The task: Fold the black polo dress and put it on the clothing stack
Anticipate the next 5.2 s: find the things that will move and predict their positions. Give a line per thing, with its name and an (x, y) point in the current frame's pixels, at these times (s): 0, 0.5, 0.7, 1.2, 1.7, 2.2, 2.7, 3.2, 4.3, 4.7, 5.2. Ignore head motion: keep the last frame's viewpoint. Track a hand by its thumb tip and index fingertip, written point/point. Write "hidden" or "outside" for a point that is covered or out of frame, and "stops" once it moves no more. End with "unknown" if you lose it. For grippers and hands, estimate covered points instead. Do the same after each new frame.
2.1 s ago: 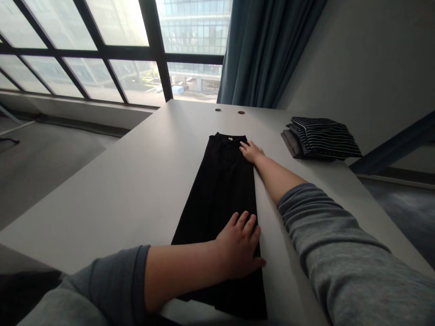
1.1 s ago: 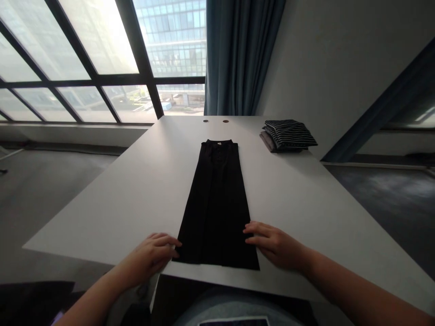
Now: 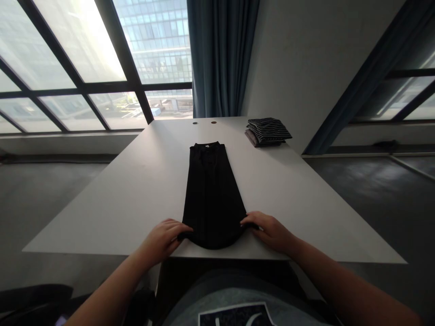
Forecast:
black polo dress: (211, 192) (212, 180) (212, 181) (210, 182) (211, 183) (213, 192) (214, 202) stops
left hand: (178, 237)/(192, 231) (188, 182)/(189, 181) (190, 184)/(191, 181) (207, 207)/(215, 197) (203, 203)/(207, 191) (190, 152)/(189, 154) (195, 147)/(193, 146) (196, 142)/(191, 136) (193, 162)/(200, 161) (207, 167)/(206, 159) (192, 159)/(190, 156)
right hand: (250, 227)/(239, 223) (233, 178)/(230, 175) (232, 182)/(228, 179) (226, 203)/(218, 191) (227, 206)/(224, 191) (226, 151)/(228, 152) (222, 145)/(222, 145) (221, 137)/(224, 135) (230, 161)/(221, 162) (215, 167)/(216, 157) (222, 161)/(228, 154)

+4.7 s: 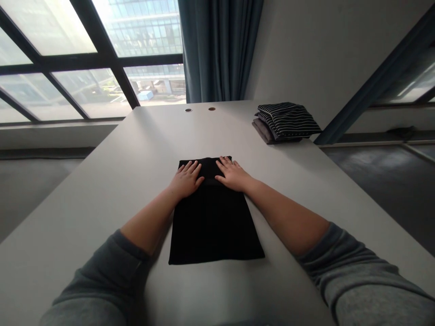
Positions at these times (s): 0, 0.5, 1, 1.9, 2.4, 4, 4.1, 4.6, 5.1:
black polo dress: (213, 212) (213, 212) (212, 211) (213, 294) (197, 317) (214, 277) (214, 281) (213, 297) (214, 284)
left hand: (203, 178)/(203, 165) (183, 166)/(180, 161) (188, 171)/(181, 163) (157, 253)/(170, 255) (171, 245)/(186, 237) (180, 221)/(170, 210) (179, 222)/(168, 210) (179, 225)/(182, 220) (177, 220)/(174, 213)
right hand: (214, 177)/(215, 162) (224, 169)/(232, 156) (224, 170)/(227, 155) (257, 234)/(250, 239) (229, 234)/(218, 215) (243, 228)/(243, 206) (244, 231)/(247, 201) (242, 244)/(232, 214) (245, 236)/(230, 209)

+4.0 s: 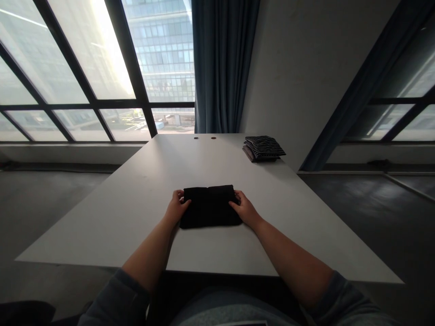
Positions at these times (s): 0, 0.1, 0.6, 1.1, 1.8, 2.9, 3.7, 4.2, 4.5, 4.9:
black polo dress: (210, 206) (210, 206) (209, 209) (210, 205) (231, 137) (262, 141) (270, 141) stops
left hand: (190, 200)/(184, 194) (190, 200)/(183, 193) (190, 201)/(191, 199) (188, 199)/(186, 196) (189, 203)/(191, 201) (190, 201)/(191, 202) (202, 227)/(204, 213) stops
right hand: (229, 202)/(230, 192) (229, 202)/(232, 188) (227, 208)/(223, 195) (229, 203)/(221, 191) (241, 130)/(235, 124) (266, 148)/(275, 145) (230, 236)/(224, 216) (229, 233)/(223, 213) (229, 232)/(223, 213) unknown

